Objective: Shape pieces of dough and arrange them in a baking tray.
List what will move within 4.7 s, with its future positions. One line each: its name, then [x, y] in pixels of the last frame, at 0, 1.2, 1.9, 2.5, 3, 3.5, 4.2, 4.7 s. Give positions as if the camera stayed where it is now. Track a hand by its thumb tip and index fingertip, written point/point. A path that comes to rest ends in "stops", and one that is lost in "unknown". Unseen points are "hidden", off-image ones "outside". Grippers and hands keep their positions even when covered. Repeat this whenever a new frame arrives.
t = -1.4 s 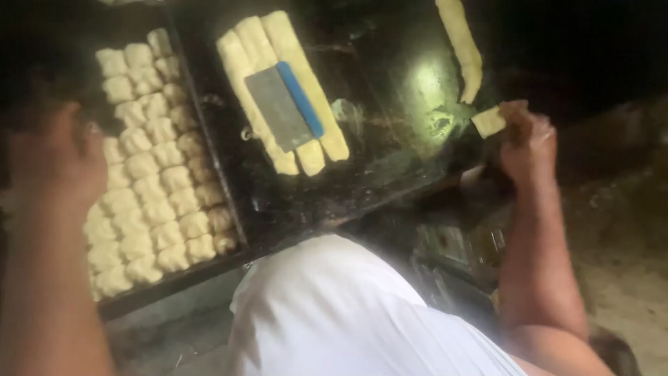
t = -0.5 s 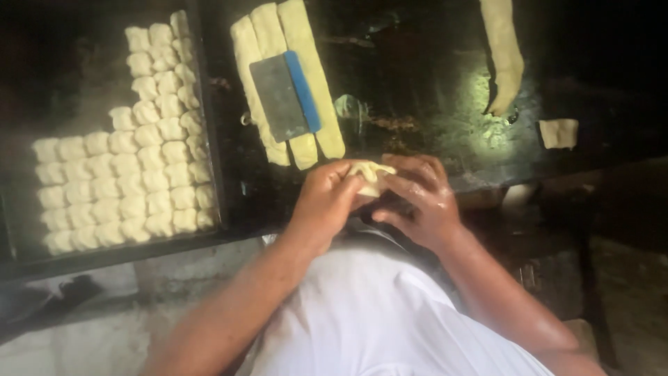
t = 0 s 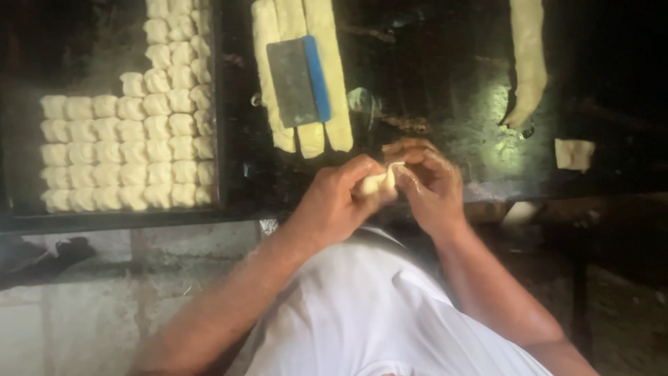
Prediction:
small dough piece: [380, 181] [341, 172] [320, 175] [305, 177] [146, 105] [128, 72] [163, 66] [163, 66]
left hand: [392, 195]/[382, 178] [333, 181]/[321, 139] [319, 177]/[326, 169] [191, 164]/[168, 131] [113, 165]/[93, 136] [145, 87]/[139, 70] [176, 34]/[167, 5] [327, 155]/[330, 126]
right hand: [394, 171]/[393, 165] [360, 177]/[357, 161] [337, 177]/[331, 170] [323, 162]/[323, 140] [194, 105]/[192, 79] [251, 109]/[243, 96] [557, 168]/[563, 153] [575, 165]/[585, 163]

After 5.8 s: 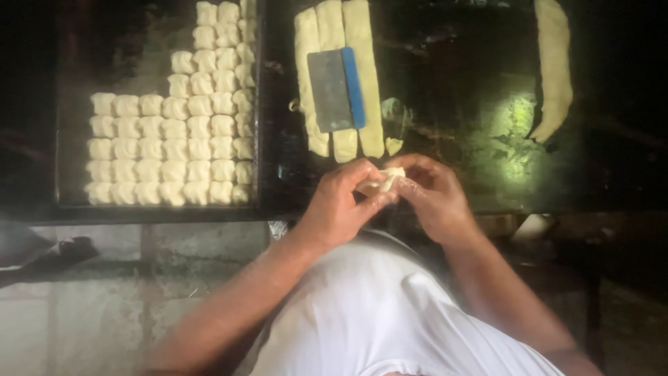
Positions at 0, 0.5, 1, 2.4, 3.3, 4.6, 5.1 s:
small dough piece: [387, 179] [363, 182] [377, 181] [353, 179] [151, 27] [185, 33] [181, 42]
blue-handled dough scraper: [336, 90] [336, 90] [336, 90] [336, 90] [336, 90] [336, 90] [324, 84]
left hand: [393, 194]/[383, 183] [351, 187]/[342, 188] [365, 186]/[359, 160] [288, 161]/[276, 127] [116, 135]/[99, 114] [165, 27]/[171, 5] [196, 168]/[190, 140]
right hand: [396, 179]/[394, 165] [454, 223]/[437, 212] [399, 180]/[396, 167] [357, 173]/[356, 156] [138, 52]/[129, 18] [369, 101]/[366, 88] [325, 50]/[339, 40]

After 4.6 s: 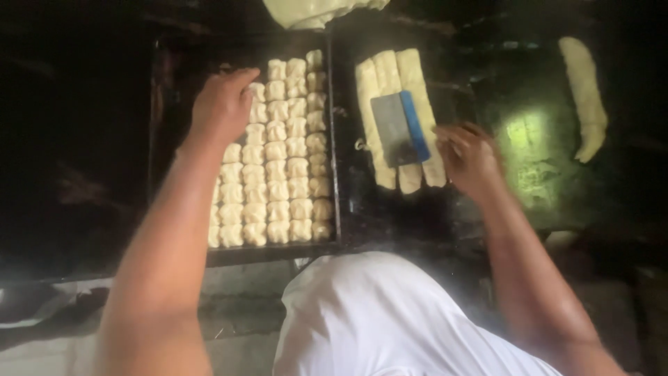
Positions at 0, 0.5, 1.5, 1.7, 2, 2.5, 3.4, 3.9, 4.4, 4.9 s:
long dough strip: [424, 115] [424, 115] [503, 255] [500, 220] [509, 215] [592, 206] [602, 202] [598, 207] [608, 209] [605, 199]
left hand: [250, 91]/[256, 72] [302, 220]/[299, 195] [428, 219]/[449, 207] [425, 232]/[432, 213] [419, 224]/[407, 236] [503, 216]/[484, 241] [509, 223]/[492, 249] [492, 234]/[469, 247] [475, 227]/[460, 244] [464, 223]/[440, 215]
right hand: [441, 141]/[436, 129] [393, 98]/[403, 88] [607, 252]/[586, 232] [606, 225]/[594, 208] [649, 214]/[664, 188] outside [633, 210]/[639, 190] [572, 230]/[580, 206] [529, 240]/[534, 214] [494, 244]/[499, 214]

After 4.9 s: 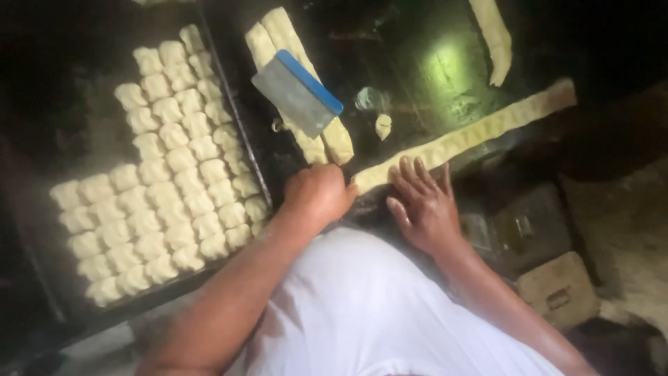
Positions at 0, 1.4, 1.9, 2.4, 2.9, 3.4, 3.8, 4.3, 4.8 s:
blue-handled dough scraper: [296, 94] [284, 59] [418, 154] [396, 165] [475, 136] [552, 97] [554, 85] [544, 58] [301, 102]
long dough strip: [459, 140] [358, 116] [358, 116] [358, 116] hidden hidden hidden hidden hidden
small dough piece: hidden hidden hidden [328, 192] [328, 192] [336, 194] [337, 191] [342, 190] [348, 205]
left hand: [358, 190]/[337, 187] [237, 184]/[237, 170] [246, 194]/[245, 179] [283, 202]/[284, 190] [311, 203]/[310, 188] [316, 199]/[309, 184] [317, 194]/[311, 185] [328, 194]/[321, 184] [337, 208]/[335, 187]
right hand: [393, 203]/[393, 171] [288, 83]/[296, 26] [425, 157]/[434, 130] [405, 169]/[414, 148] [489, 143]/[490, 129] [569, 98]/[574, 79] [576, 87]/[579, 75] [546, 50]/[558, 31] [353, 183]/[334, 159]

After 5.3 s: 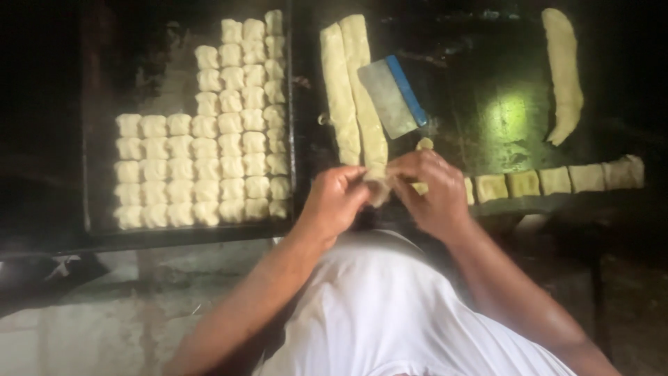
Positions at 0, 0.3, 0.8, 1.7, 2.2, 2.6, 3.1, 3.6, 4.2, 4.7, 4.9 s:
small dough piece: [376, 186] [379, 187] [401, 188] [377, 196] [356, 213] [360, 208] [173, 10] [197, 33] [209, 25] [215, 33] [215, 33]
left hand: [370, 189]/[377, 176] [377, 181]/[383, 181] [391, 202]/[385, 200] [375, 203]/[375, 180] [321, 199]/[295, 156] [232, 220]/[213, 190] [175, 195]/[167, 175] [191, 76]/[197, 83] [206, 20]/[209, 11] [239, 42]/[233, 14] [355, 175]/[359, 141]
right hand: [390, 179]/[392, 168] [376, 197]/[387, 183] [408, 197]/[393, 178] [401, 213]/[397, 205] [358, 210]/[357, 182] [362, 218]/[359, 198] [187, 17]/[184, 7] [328, 107]/[317, 93] [449, 177]/[452, 175] [431, 188]/[434, 173] [425, 201]/[421, 190]

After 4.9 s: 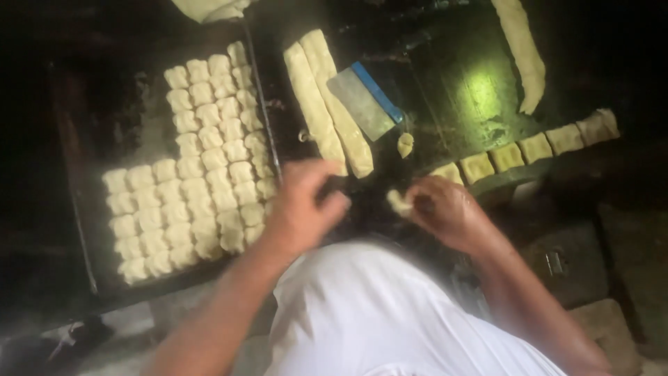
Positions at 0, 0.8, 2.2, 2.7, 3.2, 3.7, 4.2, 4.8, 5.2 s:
small dough piece: [400, 203] [375, 208] [383, 209] [365, 217] [349, 230] [249, 219] [90, 184] [137, 159] [146, 161]
left hand: [339, 198]/[335, 166] [384, 218]/[384, 198] [381, 217]/[383, 193] [364, 219]/[364, 203] [256, 248]/[236, 216] [158, 264]/[133, 245] [89, 201]/[74, 185] [129, 159]/[136, 151] [138, 159]/[146, 147]
right hand: [415, 206]/[409, 195] [384, 195]/[386, 176] [387, 238]/[395, 219] [376, 218]/[363, 196] [355, 223]/[348, 206] [263, 223]/[252, 193] [183, 172]/[153, 143] [346, 162]/[341, 157] [412, 156]/[407, 150]

